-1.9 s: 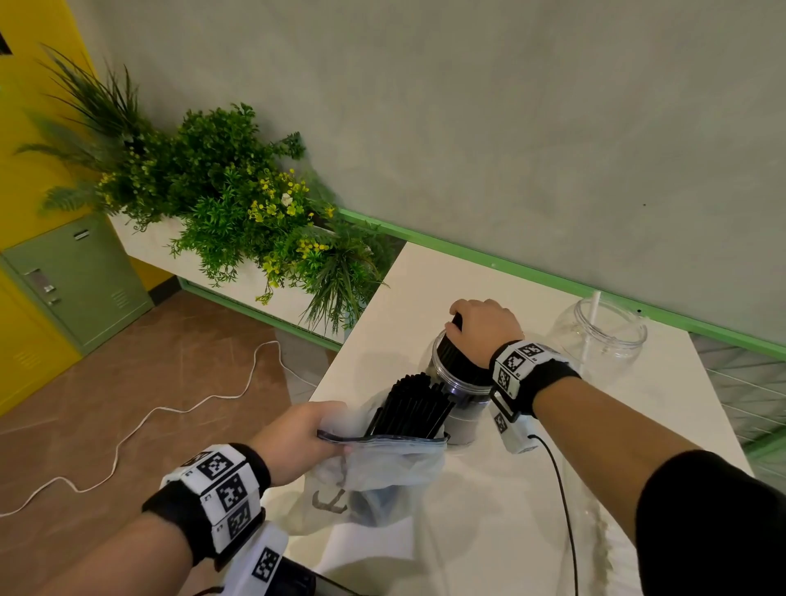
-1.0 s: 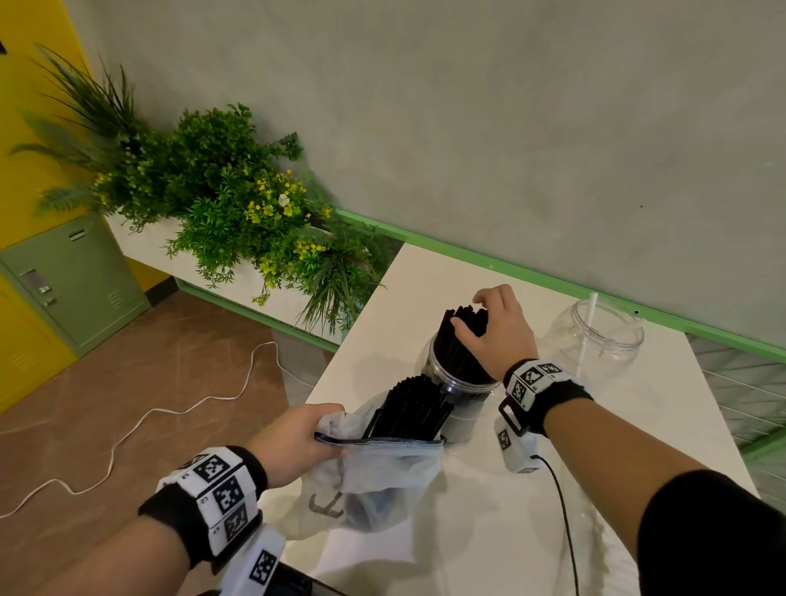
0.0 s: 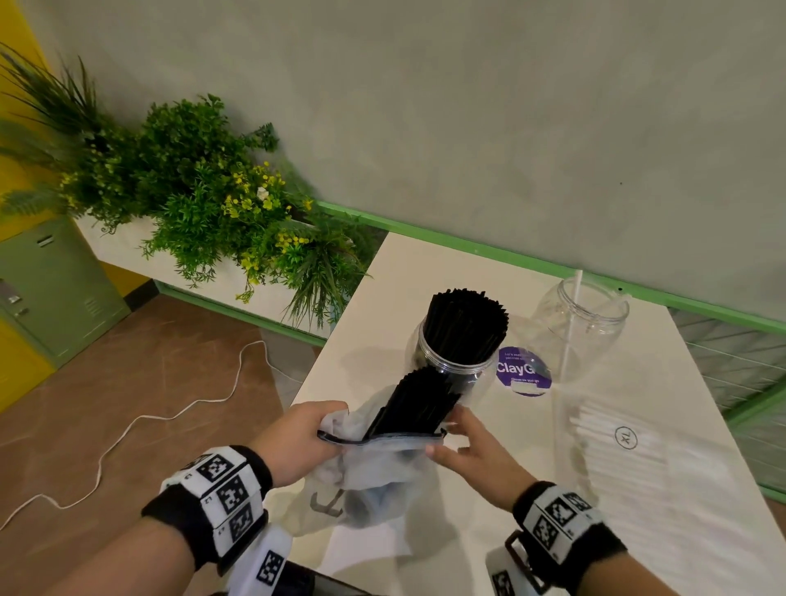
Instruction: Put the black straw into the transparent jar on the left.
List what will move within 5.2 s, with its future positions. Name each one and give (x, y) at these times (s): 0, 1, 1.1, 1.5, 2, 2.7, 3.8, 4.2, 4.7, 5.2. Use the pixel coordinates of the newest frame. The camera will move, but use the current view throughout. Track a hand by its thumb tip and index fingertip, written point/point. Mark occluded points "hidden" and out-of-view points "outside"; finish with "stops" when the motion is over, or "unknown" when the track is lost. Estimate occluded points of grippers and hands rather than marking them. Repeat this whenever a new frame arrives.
translucent pouch with black zipper: (375, 473) (381, 479) (381, 481) (386, 475) (399, 461) (401, 455) (400, 460) (395, 460) (395, 456) (388, 452)
bundle of black straws: (425, 402) (404, 405) (404, 407) (410, 420) (490, 347) (519, 292) (490, 316) (455, 322) stops
left hand: (343, 441)/(335, 444) (379, 470)/(377, 402) (379, 471)/(383, 411) (375, 461)/(376, 408) (372, 440)/(368, 395) (374, 447)/(371, 393) (372, 449)/(375, 398) (365, 450)/(367, 399) (365, 448)/(367, 396) (358, 442)/(359, 392)
right hand: (421, 447)/(433, 409) (389, 439)/(416, 378) (379, 442)/(406, 384) (386, 415)/(412, 400) (507, 267)/(509, 269) (527, 231)/(539, 225) (443, 330)/(432, 294) (455, 350)/(455, 301) (425, 324)/(430, 276) (429, 299)/(445, 291)

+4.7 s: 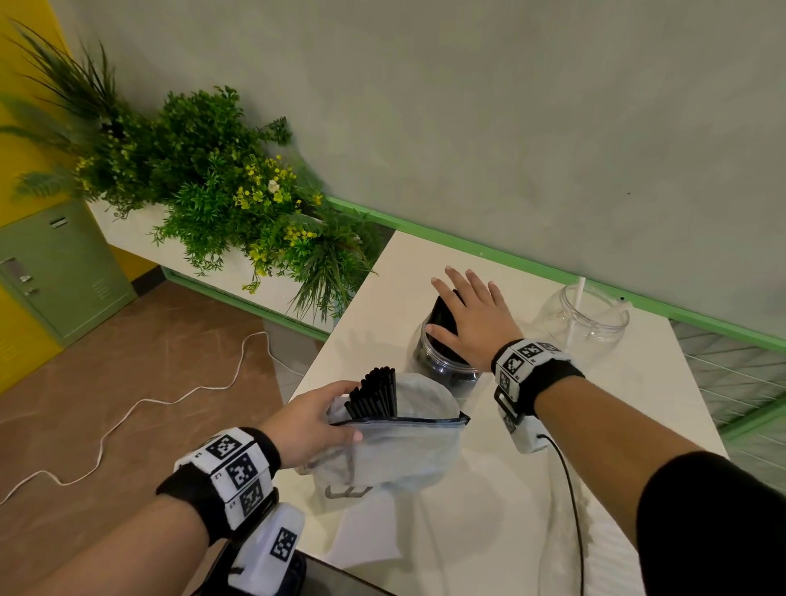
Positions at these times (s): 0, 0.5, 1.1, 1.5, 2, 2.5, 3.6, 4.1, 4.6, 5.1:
translucent pouch with black zipper: (393, 449) (386, 445) (393, 449) (395, 449) (377, 453) (389, 448) (414, 474) (433, 467) (425, 469) (425, 469)
bundle of black straws: (372, 394) (372, 394) (372, 394) (372, 394) (416, 383) (463, 392) (540, 407) (592, 318) (512, 279) (506, 296)
left hand: (365, 438)/(368, 390) (358, 432)/(361, 385) (366, 436)/(369, 387) (377, 434)/(381, 385) (371, 422)/(385, 404) (351, 423)/(390, 398) (413, 516)/(417, 490) (413, 458)/(418, 453) (431, 352)/(435, 328) (447, 321)/(439, 303)
right hand: (428, 323)/(436, 277) (433, 299)/(449, 291) (436, 320)/(448, 280) (429, 304)/(446, 271) (369, 414)/(408, 348) (431, 393)/(440, 392) (486, 416)/(486, 410) (508, 321)/(511, 318) (460, 305)/(469, 297) (478, 294)/(480, 285)

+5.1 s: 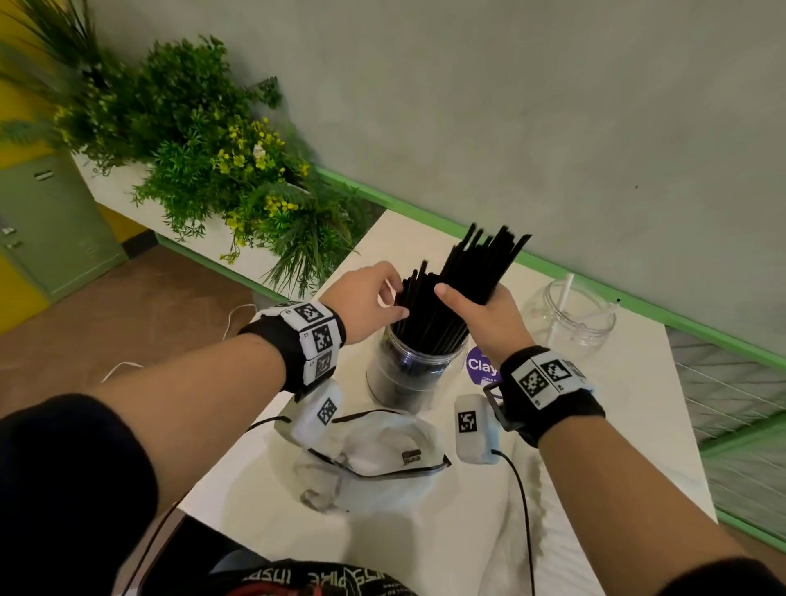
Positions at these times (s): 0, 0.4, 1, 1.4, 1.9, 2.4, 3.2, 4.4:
bundle of black straws: (464, 288) (462, 293) (458, 307) (454, 310) (432, 312) (422, 304) (427, 304) (447, 309)
left hand: (406, 309)/(400, 289) (437, 291)/(438, 276) (443, 276)/(458, 236) (439, 312)/(440, 255) (404, 345)/(393, 285) (379, 361)/(395, 312) (383, 353)/(403, 313) (423, 342)/(420, 285)
right hand: (441, 283)/(447, 274) (460, 281)/(473, 260) (485, 283)/(485, 245) (466, 274)/(471, 239) (429, 286)/(435, 250) (418, 332)/(410, 306) (416, 297)/(437, 252) (436, 349)/(484, 292)

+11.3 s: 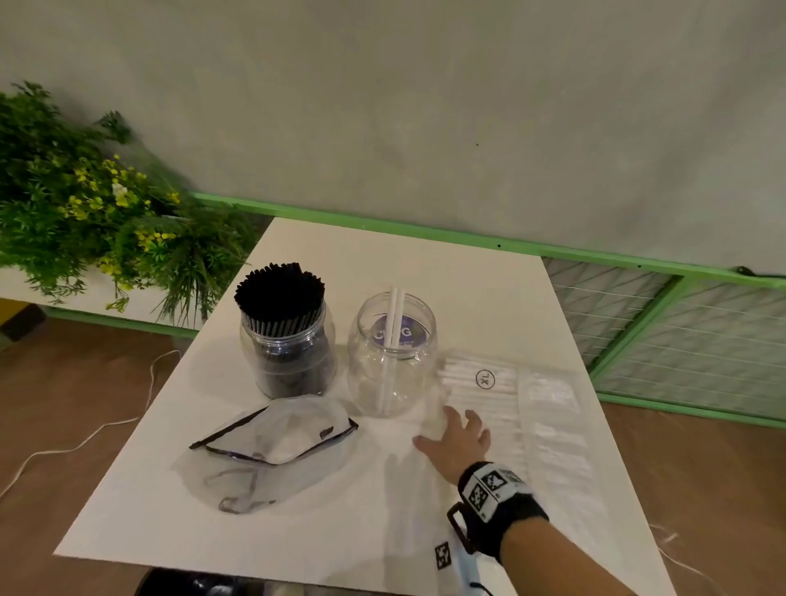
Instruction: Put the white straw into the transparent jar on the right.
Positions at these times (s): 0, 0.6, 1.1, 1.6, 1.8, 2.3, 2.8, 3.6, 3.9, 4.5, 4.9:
clear bag of white straws: (526, 436) (550, 441) (547, 460) (576, 464) (545, 432) (530, 430) (516, 418) (538, 411) (543, 418) (481, 427) (489, 429)
right hand: (417, 439)/(449, 410) (463, 467)/(489, 452) (497, 465)/(499, 464) (545, 436)/(570, 466) (572, 428)/(609, 453) (604, 412)/(615, 403) (636, 336)/(629, 333) (417, 377)/(410, 348) (403, 367)/(403, 361) (543, 355)/(545, 352) (622, 359)/(622, 354)

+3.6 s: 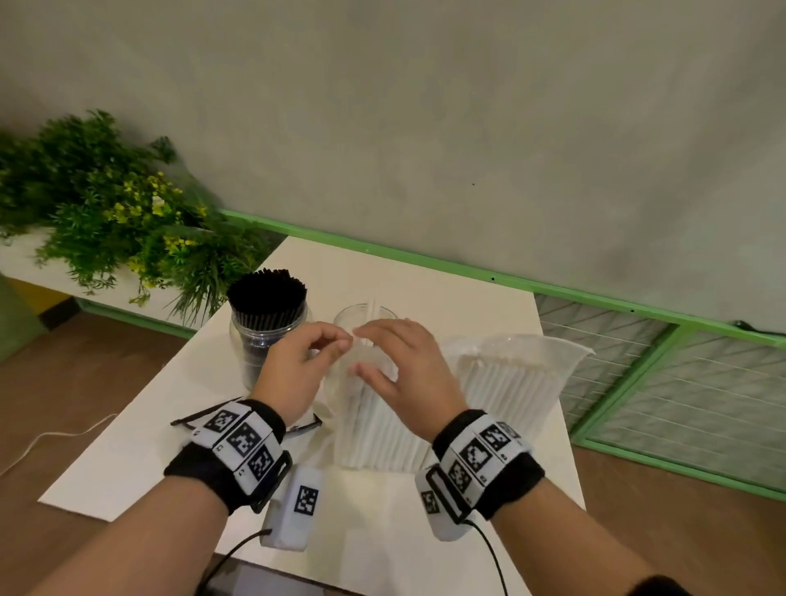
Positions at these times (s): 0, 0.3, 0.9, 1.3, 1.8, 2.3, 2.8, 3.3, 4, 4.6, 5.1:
clear bag of white straws: (448, 399) (452, 406) (407, 416) (415, 418) (417, 420) (470, 418) (469, 361) (462, 370) (452, 377) (460, 399) (454, 413)
left hand: (345, 341)/(350, 343) (336, 351)/(341, 354) (297, 336)/(305, 341) (290, 334)/(301, 340) (288, 333)/(293, 332) (460, 403)/(443, 374) (423, 346)/(420, 338) (421, 344)/(396, 324) (412, 343)/(394, 323) (427, 359)/(412, 321) (385, 316)/(404, 308)
right hand: (353, 363)/(354, 340) (346, 356)/(347, 350) (482, 364)/(483, 361) (556, 376)/(555, 370) (569, 377)/(568, 368) (564, 355)/(567, 350) (568, 411)/(622, 397) (505, 404)/(515, 379) (540, 380)/(528, 380) (566, 368)/(551, 359) (586, 352)/(558, 363)

